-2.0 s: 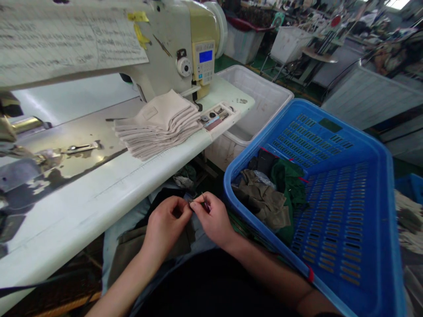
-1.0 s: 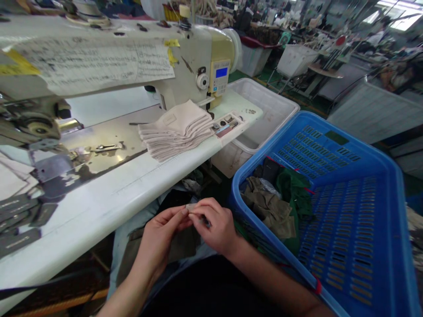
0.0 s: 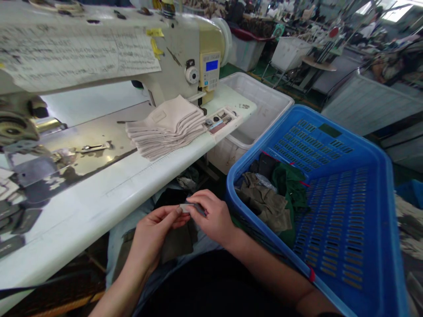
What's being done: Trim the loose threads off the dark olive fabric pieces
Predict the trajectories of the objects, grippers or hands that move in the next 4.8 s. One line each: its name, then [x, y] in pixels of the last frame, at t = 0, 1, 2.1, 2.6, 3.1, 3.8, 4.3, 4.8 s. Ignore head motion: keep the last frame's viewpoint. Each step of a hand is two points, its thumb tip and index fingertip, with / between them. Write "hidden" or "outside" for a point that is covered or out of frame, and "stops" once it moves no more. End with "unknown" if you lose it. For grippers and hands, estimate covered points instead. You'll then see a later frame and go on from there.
purple thread snips: [198, 209] [199, 206] [197, 208] [198, 209] [186, 213] [186, 223] [203, 207] [198, 211]
small gray cloth label: [186, 209] [184, 212] [179, 207] [185, 212] [163, 227] hidden hidden hidden
dark olive fabric piece: [169, 244] [169, 244] [169, 244] [169, 244] [169, 244] [169, 244] [191, 226] [178, 225]
left hand: [186, 209]/[183, 211] [184, 211]/[183, 214] [177, 206]/[176, 210] [182, 215]/[184, 217] [158, 224]/[162, 225] outside [166, 231]/[170, 230] [172, 211]/[171, 214]
right hand: [191, 206]/[188, 207] [193, 203]/[192, 204] [197, 200]/[196, 207] [193, 205]/[192, 206] [171, 218]/[178, 225] [179, 229]/[178, 227] [188, 209]/[190, 211] [179, 218]/[180, 208]

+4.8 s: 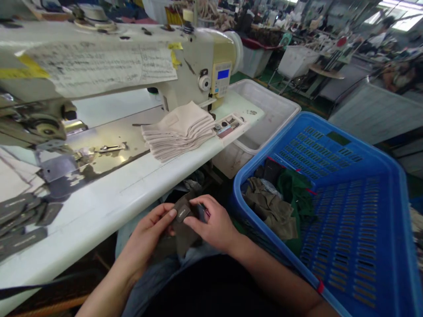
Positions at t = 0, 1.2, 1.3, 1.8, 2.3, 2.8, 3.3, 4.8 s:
purple thread snips: [206, 213] [204, 200] [202, 204] [203, 208] [204, 206] [196, 201] [205, 207] [181, 215]
left hand: [181, 211]/[180, 215] [186, 218]/[179, 213] [187, 220]/[180, 214] [183, 217]/[179, 217] [182, 220]/[177, 219] [184, 223]/[178, 226] [180, 215]/[171, 209] [179, 217]/[175, 207]
right hand: [188, 219]/[189, 208] [186, 210]/[192, 204] [185, 213]/[191, 208] [188, 207]/[192, 209] [187, 206]/[193, 206] [179, 212]/[186, 210] [183, 211]/[188, 205] [183, 218]/[180, 221]

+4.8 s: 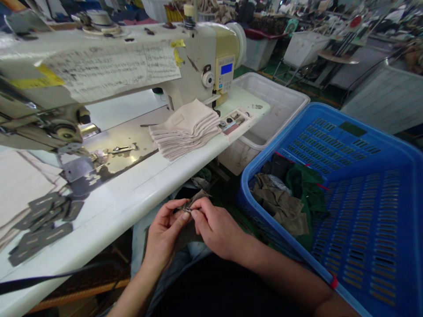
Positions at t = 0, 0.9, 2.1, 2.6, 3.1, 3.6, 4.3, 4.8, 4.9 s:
purple thread snips: [190, 210] [190, 209] [208, 204] [207, 210] [207, 215] [206, 209] [205, 202] [209, 199] [210, 197]
left hand: [189, 213]/[184, 203] [191, 213]/[184, 203] [191, 209]/[186, 200] [182, 212]/[171, 204] [198, 217]/[187, 211] [192, 222]/[192, 224] [190, 221]/[183, 211] [190, 217]/[194, 214] [190, 217]/[195, 214]
right hand: [193, 213]/[190, 216] [194, 214]/[192, 212] [193, 209]/[195, 202] [198, 209]/[193, 211] [198, 214]/[192, 215] [197, 216]/[184, 201] [188, 210]/[190, 207] [192, 203]/[193, 199] [193, 200]/[194, 198]

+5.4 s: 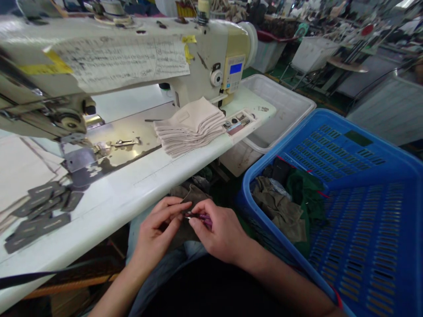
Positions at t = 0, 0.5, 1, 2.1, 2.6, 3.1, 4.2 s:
purple thread snips: [201, 217] [201, 221] [203, 219] [207, 218] [201, 216] [207, 207] [205, 205]
dark olive fabric piece: [187, 215] [187, 217] [187, 216] [188, 216] [188, 219] [192, 222] [192, 217]
left hand: [181, 213]/[191, 206] [181, 216]/[191, 208] [179, 216]/[192, 206] [182, 217]/[196, 211] [184, 216]/[191, 207] [187, 218]/[182, 206] [187, 208]/[188, 203]
right hand: [192, 221]/[193, 214] [190, 223]/[191, 218] [192, 221]/[194, 217] [194, 221]/[196, 217] [194, 222]/[197, 213] [191, 210]/[198, 212] [184, 225]/[192, 200]

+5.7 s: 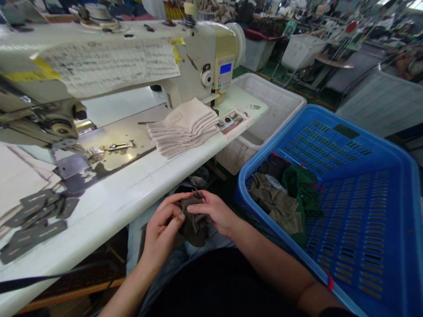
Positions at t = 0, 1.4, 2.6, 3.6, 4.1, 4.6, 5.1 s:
purple thread snips: [200, 197] hidden hidden hidden hidden [193, 216] [204, 202]
left hand: [184, 213]/[183, 226] [184, 209]/[186, 218] [188, 212]/[190, 221] [187, 212]/[189, 218] [186, 211]/[187, 219] [186, 213]/[188, 224] [184, 210]/[188, 219]
right hand: [185, 211]/[189, 198] [193, 210]/[187, 210] [192, 209]/[191, 214] [190, 212]/[192, 215] [190, 212]/[192, 213] [189, 218]/[185, 216] [192, 205]/[194, 209]

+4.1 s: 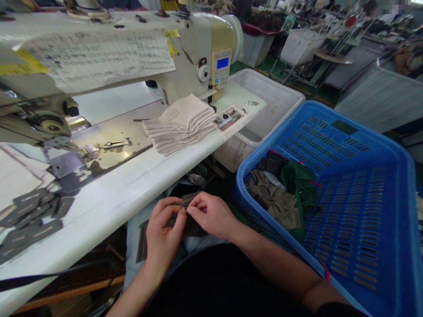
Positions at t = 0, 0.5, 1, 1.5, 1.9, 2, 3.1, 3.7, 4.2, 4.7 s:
purple thread snips: hidden [191, 213] [202, 199] [201, 196] hidden hidden [200, 196] [193, 206] [202, 197] hidden
right hand: [188, 209]/[190, 210] [187, 215]/[183, 213] [190, 202]/[191, 206] [190, 199]/[194, 197] [187, 207]/[190, 211] [187, 204]/[190, 210] [187, 202]/[191, 198] [186, 208]/[186, 209] [191, 196]/[193, 194] [187, 204]/[190, 209]

